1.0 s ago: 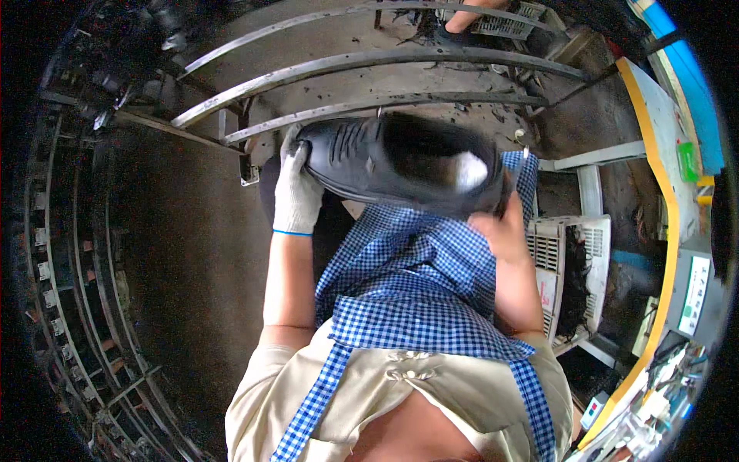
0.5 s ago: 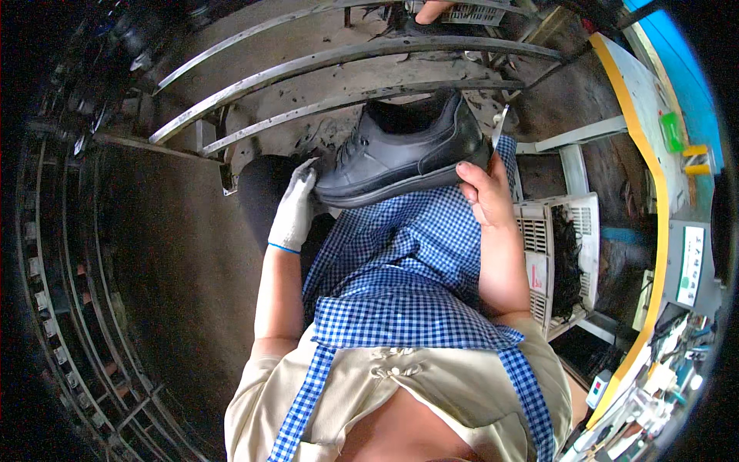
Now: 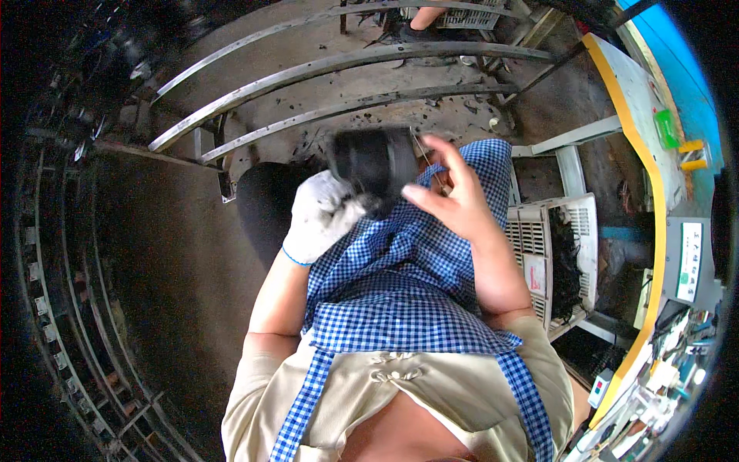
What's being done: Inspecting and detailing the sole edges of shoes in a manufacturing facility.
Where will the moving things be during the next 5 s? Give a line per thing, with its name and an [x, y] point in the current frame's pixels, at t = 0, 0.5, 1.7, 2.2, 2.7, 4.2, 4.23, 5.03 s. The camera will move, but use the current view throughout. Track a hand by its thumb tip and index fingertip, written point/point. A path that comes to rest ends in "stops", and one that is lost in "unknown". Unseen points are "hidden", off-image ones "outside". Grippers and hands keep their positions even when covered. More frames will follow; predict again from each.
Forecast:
black leather shoe: [372, 167] [346, 185] hidden hidden [348, 198] [346, 158] [339, 157] hidden
small trimming knife: [425, 159] [444, 174] [401, 186] [403, 184] hidden [443, 83] [443, 82] [415, 129]
left hand: [369, 208]/[367, 188] [313, 188]/[323, 175] unknown
right hand: [408, 197]/[422, 140] [422, 196]/[431, 160] [423, 200]/[390, 185] [431, 200]/[401, 184] [419, 189]/[412, 159] [442, 100]/[432, 95] [446, 104]/[429, 101] [406, 137]/[401, 143]

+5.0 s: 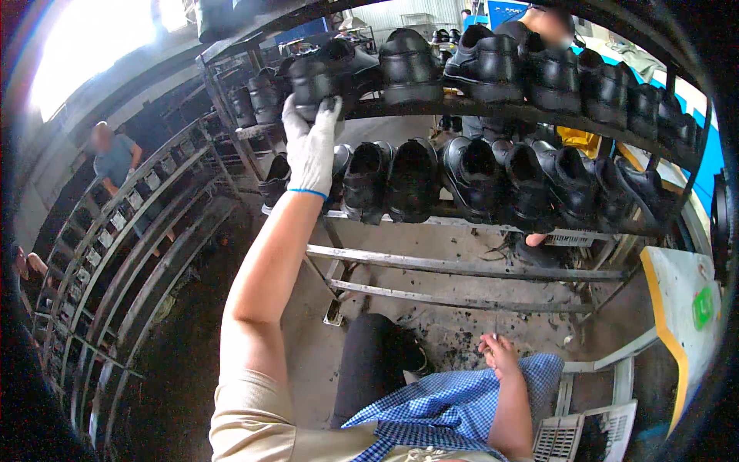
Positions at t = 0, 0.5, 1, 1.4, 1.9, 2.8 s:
black leather shoe: [323, 79] [356, 68] [356, 68] hidden hidden hidden
black leather shoe: [269, 92] [280, 78] [254, 170] [437, 332] [427, 359] [415, 377]
small trimming knife: [497, 331] [487, 330] [499, 329] [509, 301] [478, 345] [450, 363]
left hand: [332, 105]/[303, 101] [286, 99]/[248, 95] [247, 249]/[232, 231] [400, 390]/[376, 346] [418, 349]/[418, 314] [425, 371]/[432, 334]
right hand: [488, 336]/[483, 340] [482, 333]/[477, 336] [487, 339]/[481, 342] [480, 315]/[488, 297] [444, 362]/[461, 328] [464, 366]/[450, 346]

